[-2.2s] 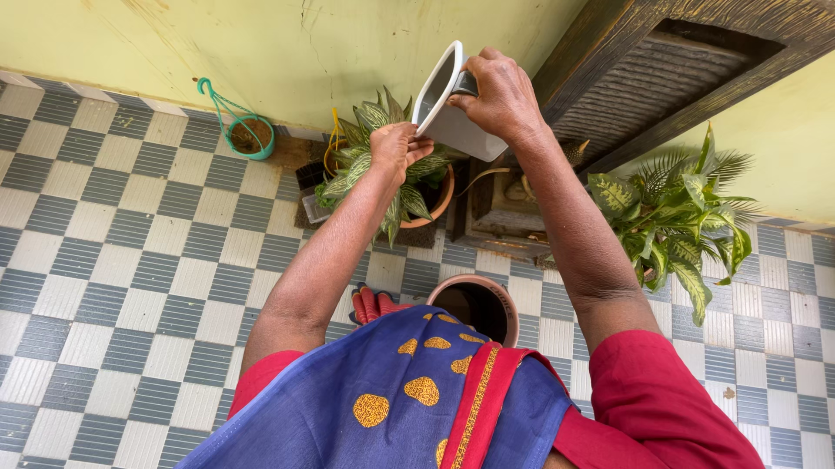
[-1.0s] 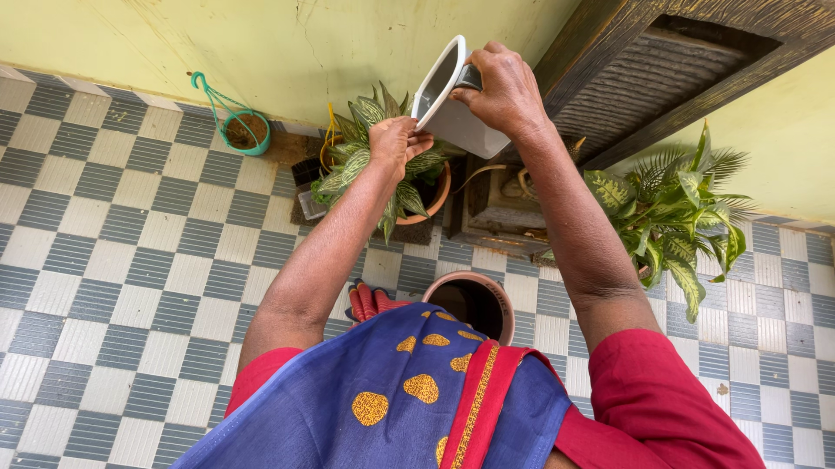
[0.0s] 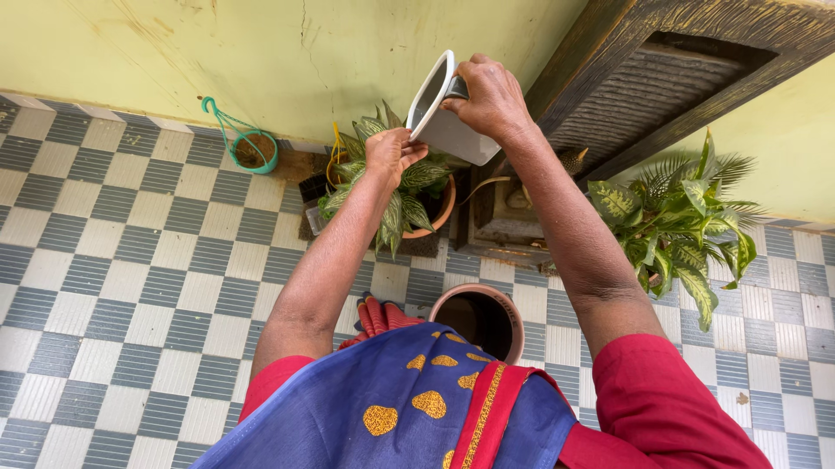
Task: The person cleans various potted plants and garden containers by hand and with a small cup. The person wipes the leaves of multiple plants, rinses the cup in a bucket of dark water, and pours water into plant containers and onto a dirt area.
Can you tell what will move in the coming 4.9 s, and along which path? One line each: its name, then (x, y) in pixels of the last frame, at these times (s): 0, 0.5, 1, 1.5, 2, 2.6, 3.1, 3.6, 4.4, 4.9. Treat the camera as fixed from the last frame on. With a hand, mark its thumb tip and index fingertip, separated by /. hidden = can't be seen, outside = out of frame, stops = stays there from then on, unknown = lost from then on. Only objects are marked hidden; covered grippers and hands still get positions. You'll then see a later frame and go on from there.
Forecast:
grey plastic mug with white rim: (451, 117) (449, 112) (445, 115) (446, 117) (446, 112) (456, 115) (461, 116) stops
left hand: (407, 131)/(410, 130) (404, 126)/(408, 126) (400, 124)/(406, 125) (402, 129)/(407, 126) (402, 125)/(408, 125) (410, 131)/(419, 130) (411, 127)/(418, 125) (409, 121)/(417, 119) (417, 118)/(423, 116) (416, 116)/(423, 117)

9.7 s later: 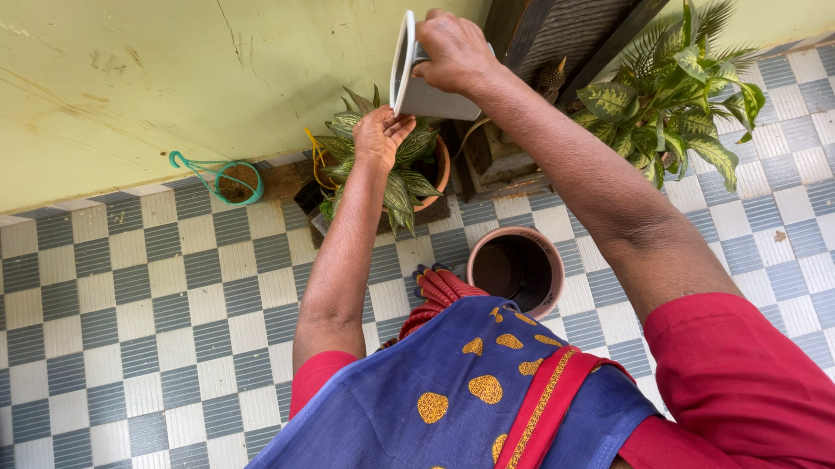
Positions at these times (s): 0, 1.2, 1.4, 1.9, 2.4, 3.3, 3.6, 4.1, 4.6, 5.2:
grey plastic mug with white rim: (436, 79) (435, 94) (438, 102) (464, 135) (521, 212) (546, 254) (524, 265) (509, 266) (500, 272) (493, 282)
left hand: (388, 107)/(394, 106) (383, 113)/(385, 107) (388, 118)/(388, 112) (427, 155)/(424, 143) (485, 216)/(484, 204) (510, 260)/(510, 258) (498, 274)/(495, 267) (493, 270)/(486, 261) (497, 269)/(491, 259) (501, 274)/(494, 263)
right hand: (419, 72)/(425, 42) (434, 86)/(448, 59) (437, 96)/(455, 69) (474, 152)/(492, 144) (541, 216)/(547, 221) (566, 256)/(574, 261) (544, 271)/(552, 276) (524, 271)/(530, 276) (515, 273)/(513, 281) (511, 272)/(504, 278)

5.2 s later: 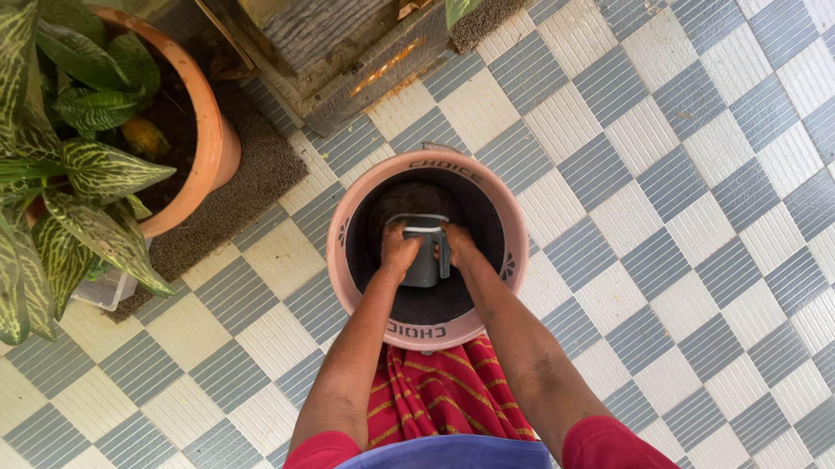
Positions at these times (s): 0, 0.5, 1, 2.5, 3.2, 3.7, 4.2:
grey plastic mug with white rim: (417, 251) (420, 235) (435, 269) hidden hidden hidden hidden
left hand: (421, 238)/(405, 222) (397, 244)/(386, 237) (396, 281)/(395, 274) unknown
right hand: (442, 220)/(435, 233) (442, 243)/(447, 253) (478, 284)/(494, 303) unknown

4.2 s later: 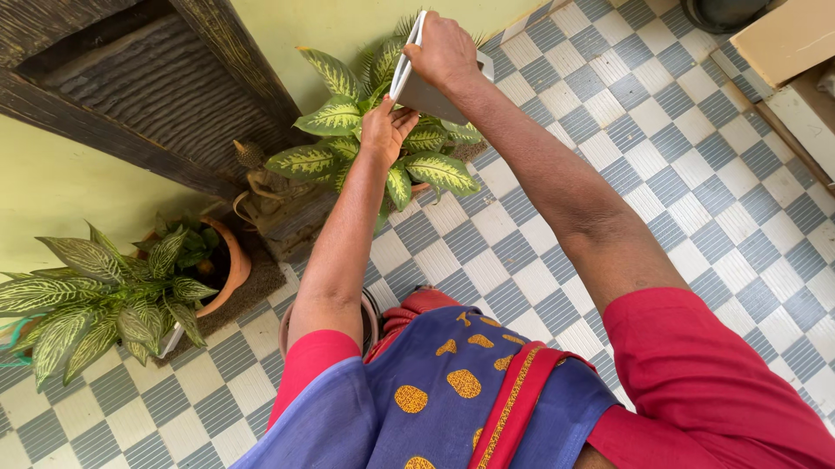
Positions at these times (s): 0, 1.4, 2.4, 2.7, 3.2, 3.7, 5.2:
grey plastic mug with white rim: (437, 76) (439, 69) (432, 66) (428, 64) (429, 65) (428, 68) outside
left hand: (388, 98)/(398, 100) (396, 92)/(408, 95) (390, 97)/(401, 100) (387, 97)/(398, 99) (388, 99)/(399, 102) (388, 103)/(398, 106) outside/(421, 10)
right hand: (408, 51)/(431, 34) (422, 45)/(443, 28) (413, 47)/(431, 30) (408, 46)/(425, 27) (408, 49)/(425, 29) (407, 53)/(424, 35) outside

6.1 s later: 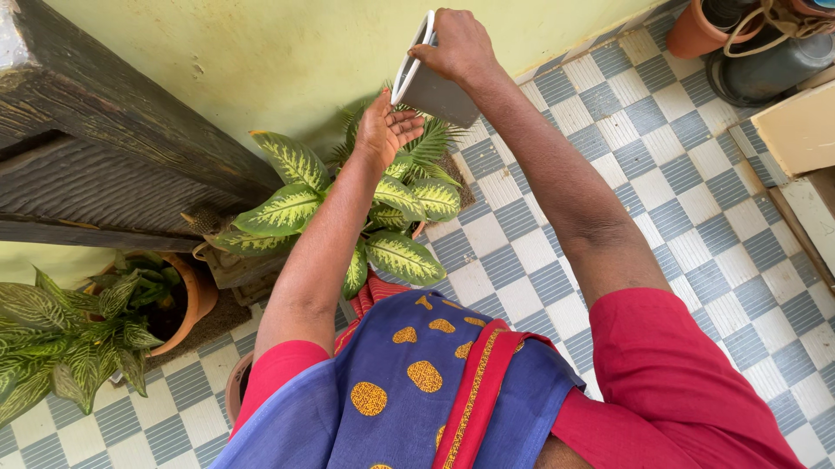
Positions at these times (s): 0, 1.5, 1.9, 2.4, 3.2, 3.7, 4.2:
grey plastic mug with white rim: (434, 79) (440, 64) (446, 59) (442, 56) (441, 68) stops
left hand: (385, 91)/(403, 99) (388, 70)/(403, 78) (397, 67)/(411, 79) (390, 64)/(411, 76) (389, 74)/(409, 90) (393, 82)/(404, 99) (387, 74)/(409, 89)
right hand: (413, 53)/(440, 35) (426, 40)/(453, 26) (429, 38)/(456, 20) (428, 33)/(457, 14) (430, 45)/(456, 29) (428, 51)/(457, 37) (429, 44)/(456, 30)

